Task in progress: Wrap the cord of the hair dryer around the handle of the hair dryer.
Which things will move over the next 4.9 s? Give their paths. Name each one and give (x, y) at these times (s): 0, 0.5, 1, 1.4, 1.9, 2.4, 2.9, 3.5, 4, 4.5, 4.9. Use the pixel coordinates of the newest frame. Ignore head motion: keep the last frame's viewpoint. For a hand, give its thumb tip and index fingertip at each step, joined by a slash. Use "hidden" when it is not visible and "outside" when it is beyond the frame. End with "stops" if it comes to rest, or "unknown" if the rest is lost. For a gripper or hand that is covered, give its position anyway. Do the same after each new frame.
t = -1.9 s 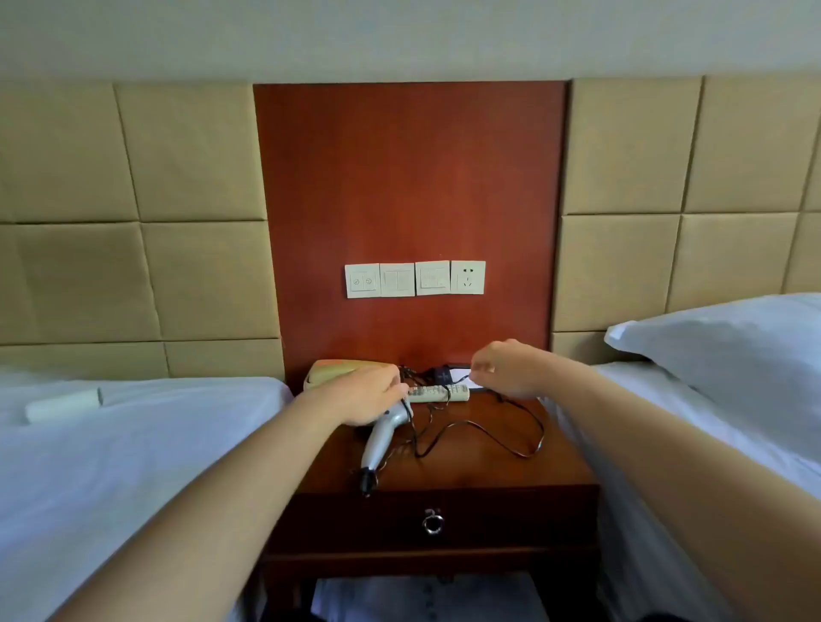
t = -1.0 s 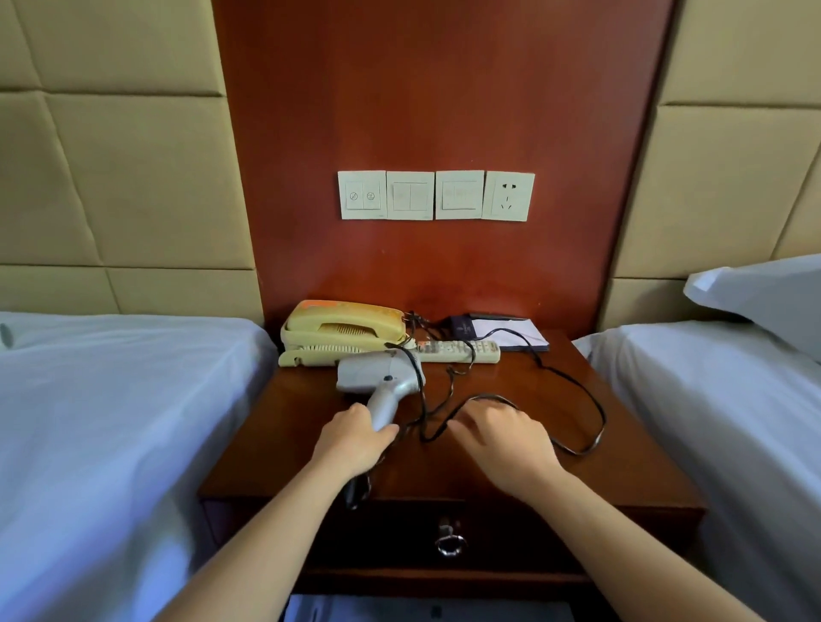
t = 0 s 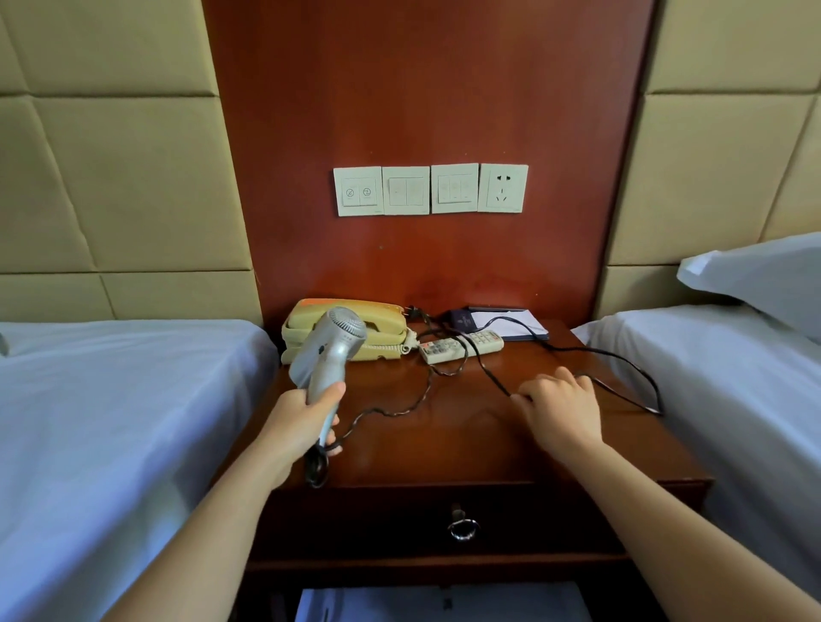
silver hair dryer with black cord: (330, 360) (356, 330) (352, 321) (335, 327) (334, 333) (346, 327) (385, 322) (450, 321) (331, 336) (280, 349) (417, 345)
left hand: (344, 382)/(342, 409) (370, 361)/(371, 388) (369, 353)/(370, 379) (353, 357)/(354, 381) (353, 361)/(354, 384) (364, 356)/(363, 379) (405, 359)/(401, 379) (474, 359)/(471, 378) (374, 338)/(383, 349) (331, 365)/(322, 368) (420, 404)/(414, 395)
right hand: (514, 388)/(520, 398) (432, 383)/(420, 359) (449, 359)/(458, 342) (435, 347)/(465, 346) (447, 347)/(459, 349) (471, 295)/(457, 307) (549, 354)/(545, 347) (475, 388)/(502, 424) (448, 438)/(494, 452) (481, 391)/(518, 412) (478, 357)/(512, 371)

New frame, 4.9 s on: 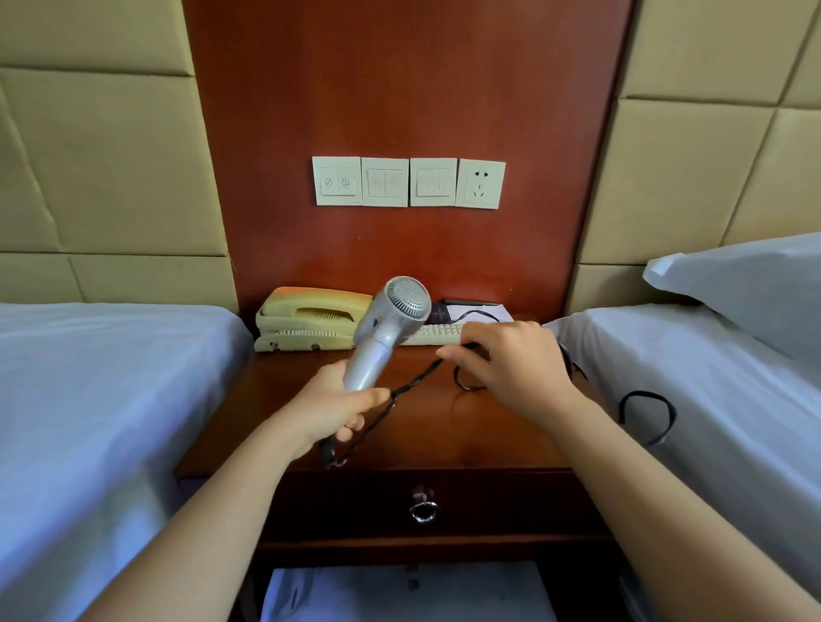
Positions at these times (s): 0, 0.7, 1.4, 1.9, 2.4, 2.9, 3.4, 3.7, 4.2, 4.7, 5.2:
silver hair dryer with black cord: (382, 335) (450, 386) (463, 379) (483, 386) (387, 304) (406, 328) (434, 374) (436, 379) (442, 393) (474, 346) (372, 294)
left hand: (386, 392)/(380, 383) (436, 392)/(420, 425) (429, 387)/(429, 424) (434, 375)/(434, 446) (380, 341)/(373, 357) (413, 363)/(387, 360) (414, 360)/(410, 394) (405, 360)/(389, 396) (390, 368)/(371, 406) (402, 352)/(419, 396) (331, 326)/(355, 340)
right hand: (439, 347)/(471, 362) (433, 338)/(471, 342) (481, 311)/(507, 333) (509, 358)/(516, 363) (445, 389)/(456, 415) (403, 353)/(405, 362) (431, 357)/(474, 373) (455, 372)/(486, 393) (512, 326)/(534, 356) (502, 347)/(515, 366) (448, 413)/(459, 435)

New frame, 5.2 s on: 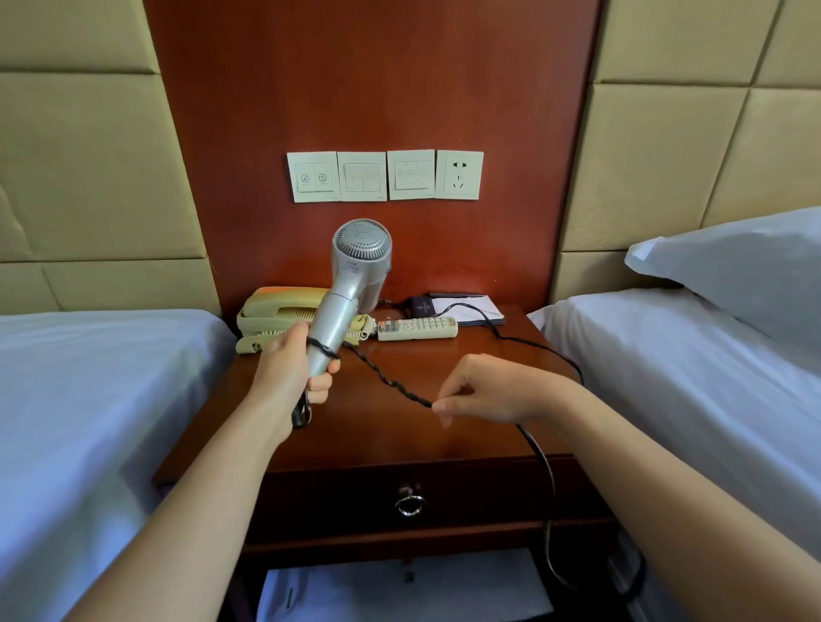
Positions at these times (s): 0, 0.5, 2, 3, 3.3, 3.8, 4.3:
silver hair dryer with black cord: (348, 290) (381, 321) (446, 390) (362, 303) (387, 316) (425, 351) (433, 353)
left hand: (308, 324)/(333, 338) (376, 366)/(361, 358) (384, 372)/(370, 401) (324, 327)/(347, 350) (341, 323)/(358, 356) (448, 357)/(408, 372) (409, 332)/(391, 365)
right hand: (427, 406)/(440, 427) (423, 317)/(434, 337) (492, 316)/(527, 346) (443, 355)/(461, 366) (425, 337)/(436, 348) (419, 324)/(429, 342) (437, 323)/(467, 347)

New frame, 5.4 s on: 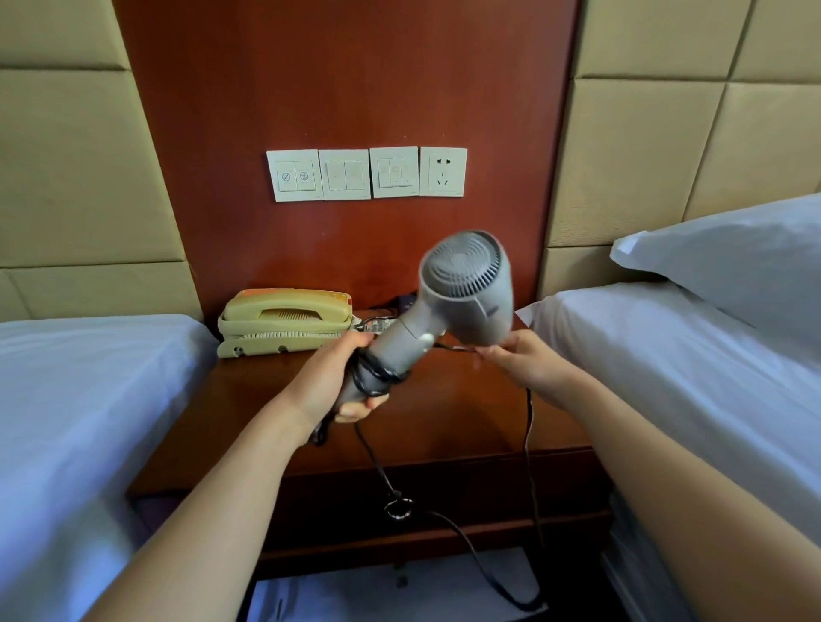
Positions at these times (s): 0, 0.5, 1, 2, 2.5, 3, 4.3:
silver hair dryer with black cord: (430, 317) (355, 287) (385, 317) (395, 335) (419, 364) (444, 375) (395, 366)
left hand: (372, 336)/(385, 380) (315, 314)/(347, 344) (340, 320)/(355, 338) (365, 339)/(358, 344) (363, 356)/(354, 384) (391, 356)/(371, 399) (357, 323)/(365, 364)
right hand: (477, 347)/(477, 370) (425, 369)/(435, 389) (404, 316)/(414, 336) (434, 318)/(473, 338) (448, 316)/(470, 344) (470, 322)/(483, 340) (383, 336)/(394, 339)

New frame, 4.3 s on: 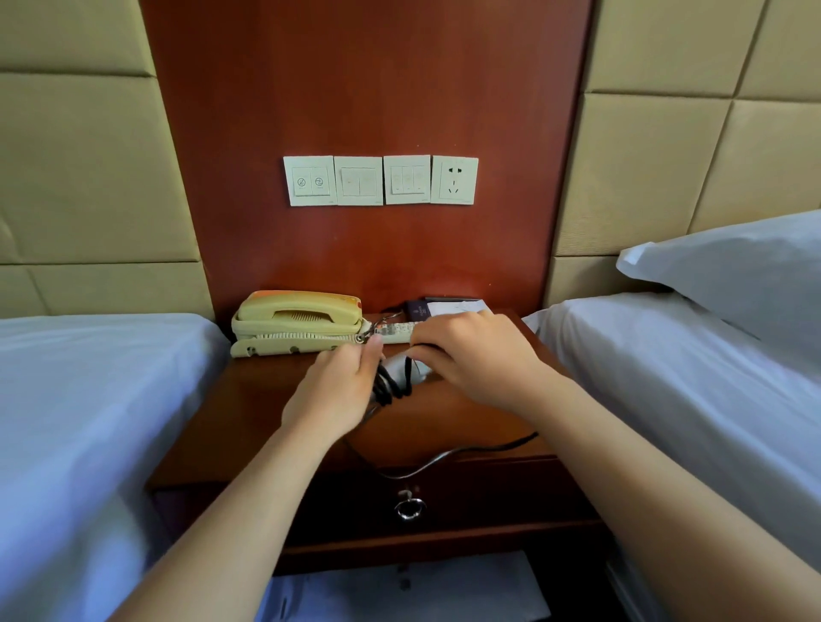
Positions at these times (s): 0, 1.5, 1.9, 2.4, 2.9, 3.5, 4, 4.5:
silver hair dryer with black cord: (410, 368) (417, 362) (361, 306) (368, 299) (377, 293) (343, 314) (398, 324) (430, 376)
left hand: (375, 325)/(379, 366) (357, 353)/(351, 388) (320, 339)/(350, 365) (317, 336)/(356, 363) (341, 333)/(381, 357) (332, 325)/(342, 365) (365, 326)/(350, 374) (445, 369)/(396, 389)
right hand: (402, 338)/(411, 342) (514, 302)/(511, 320) (474, 356)/(470, 360) (440, 377)/(435, 348) (397, 378)/(396, 397) (405, 363)/(420, 378) (407, 331)/(419, 347) (408, 332)/(418, 343)

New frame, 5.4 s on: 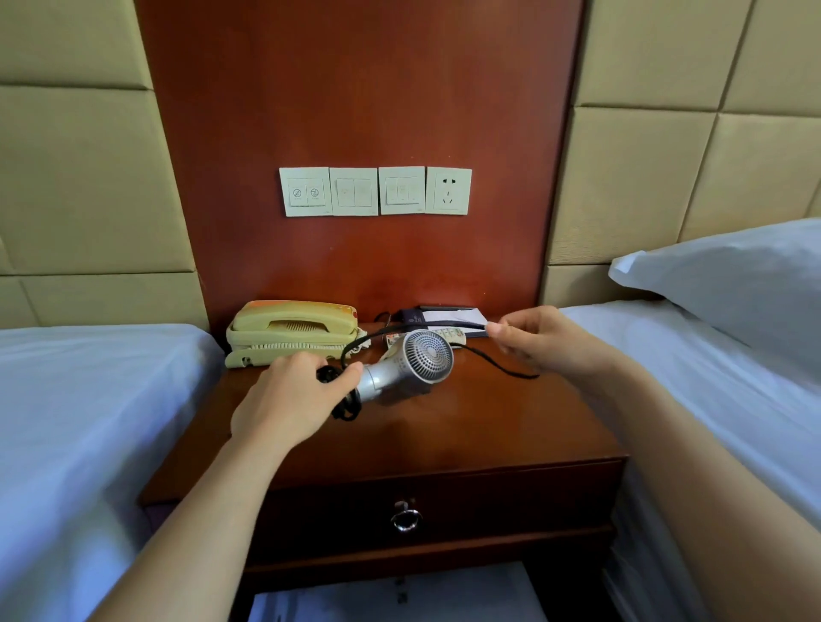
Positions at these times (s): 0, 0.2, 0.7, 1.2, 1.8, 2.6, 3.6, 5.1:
silver hair dryer with black cord: (394, 368) (384, 369) (330, 363) (302, 360) (308, 359) (332, 342) (396, 356) (433, 368)
white remote control: (436, 336) (436, 336) (436, 336) (410, 334) stops
left hand: (359, 359)/(317, 393) (347, 363)/(304, 401) (294, 357)/(277, 406) (269, 358)/(257, 409) (272, 356)/(260, 402) (301, 339)/(289, 390) (375, 342)/(349, 391) (377, 360)/(377, 408)
right hand: (482, 326)/(510, 352) (486, 337)/(511, 357) (408, 349)/(413, 350) (379, 359)/(399, 308) (382, 294)/(387, 312) (437, 204)/(425, 223) (476, 413)/(469, 356) (463, 382)/(461, 369)

